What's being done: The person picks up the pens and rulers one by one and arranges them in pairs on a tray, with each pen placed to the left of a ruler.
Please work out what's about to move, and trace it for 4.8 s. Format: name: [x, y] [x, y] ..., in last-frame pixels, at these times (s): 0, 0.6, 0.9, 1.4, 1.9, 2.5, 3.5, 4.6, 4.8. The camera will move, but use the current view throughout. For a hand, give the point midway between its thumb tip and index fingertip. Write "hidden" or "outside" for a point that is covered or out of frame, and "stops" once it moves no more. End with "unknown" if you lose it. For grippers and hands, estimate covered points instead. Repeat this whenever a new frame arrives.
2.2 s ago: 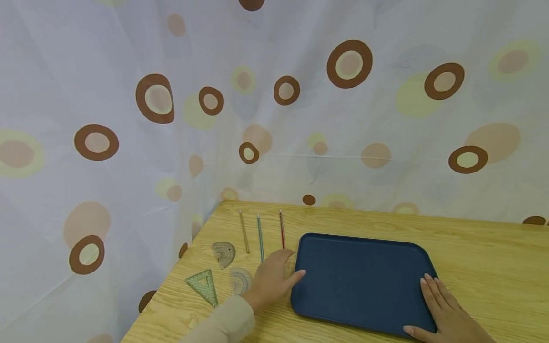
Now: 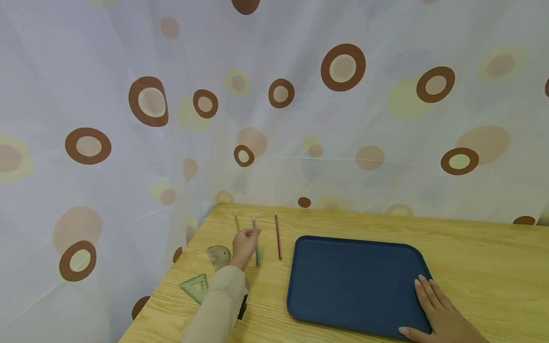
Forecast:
teal pencil: [256, 241] [256, 241] [256, 241] [256, 241] [257, 237] [257, 237] [260, 245] [266, 244] [267, 243]
left hand: [265, 227] [267, 230] [269, 236] [267, 240] [265, 240] [265, 240] [267, 247] [271, 246] [273, 246]

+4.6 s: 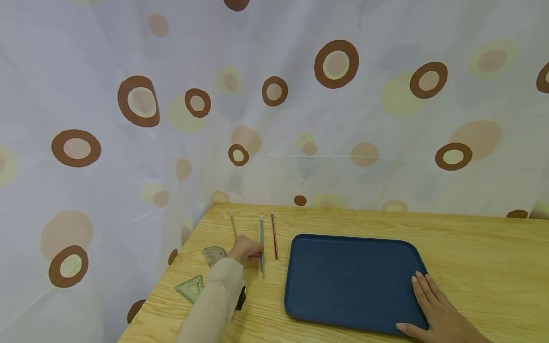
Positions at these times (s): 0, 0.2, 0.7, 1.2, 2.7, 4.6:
teal pencil: [262, 244] [263, 244] [267, 246] [275, 250] [295, 259] hidden
left hand: [268, 245] [269, 246] [274, 249] [282, 252] [301, 264] unknown

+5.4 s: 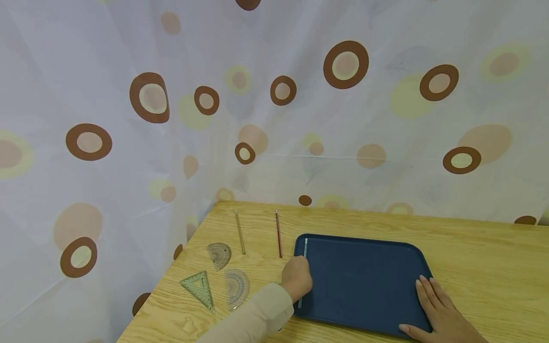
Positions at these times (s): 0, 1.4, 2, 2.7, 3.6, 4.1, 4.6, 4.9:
left hand: [310, 273] [309, 272] [310, 271] [311, 262] [299, 263] [286, 269] [278, 272] [271, 271]

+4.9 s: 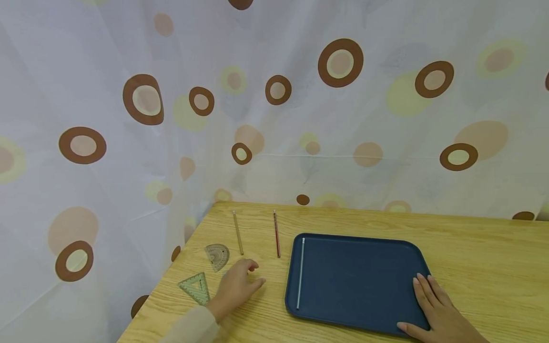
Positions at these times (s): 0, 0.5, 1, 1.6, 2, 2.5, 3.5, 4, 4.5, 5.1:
left hand: [269, 271] [258, 272] [248, 270] [243, 275] [242, 275] [241, 276] [241, 275] [240, 271] [239, 267] [233, 266]

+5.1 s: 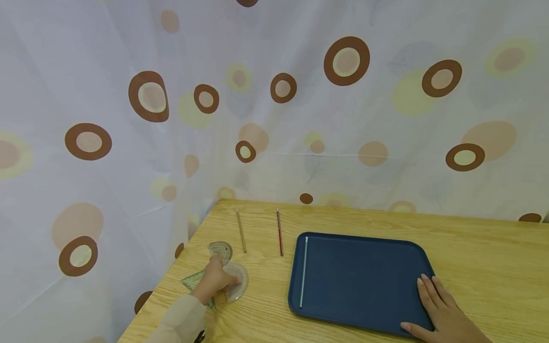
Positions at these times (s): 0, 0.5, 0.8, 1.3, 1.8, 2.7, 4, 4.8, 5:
clear plastic protractor: [236, 282] [236, 281] [237, 279] [239, 278] [242, 276] [261, 272] [286, 269] [293, 271] [294, 272]
left hand: [237, 264] [234, 268] [235, 266] [238, 264] [244, 261] [261, 255] [283, 254] [291, 255] [291, 255]

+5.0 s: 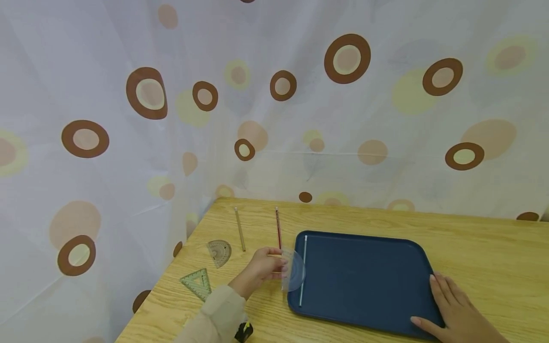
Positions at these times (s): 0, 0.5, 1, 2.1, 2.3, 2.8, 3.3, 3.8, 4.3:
clear plastic protractor: [293, 271] [297, 271] [302, 272] [314, 273] [315, 273] [319, 272] [322, 274] stops
left hand: [290, 254] [294, 255] [299, 256] [311, 256] [313, 257] [317, 258] [321, 261] stops

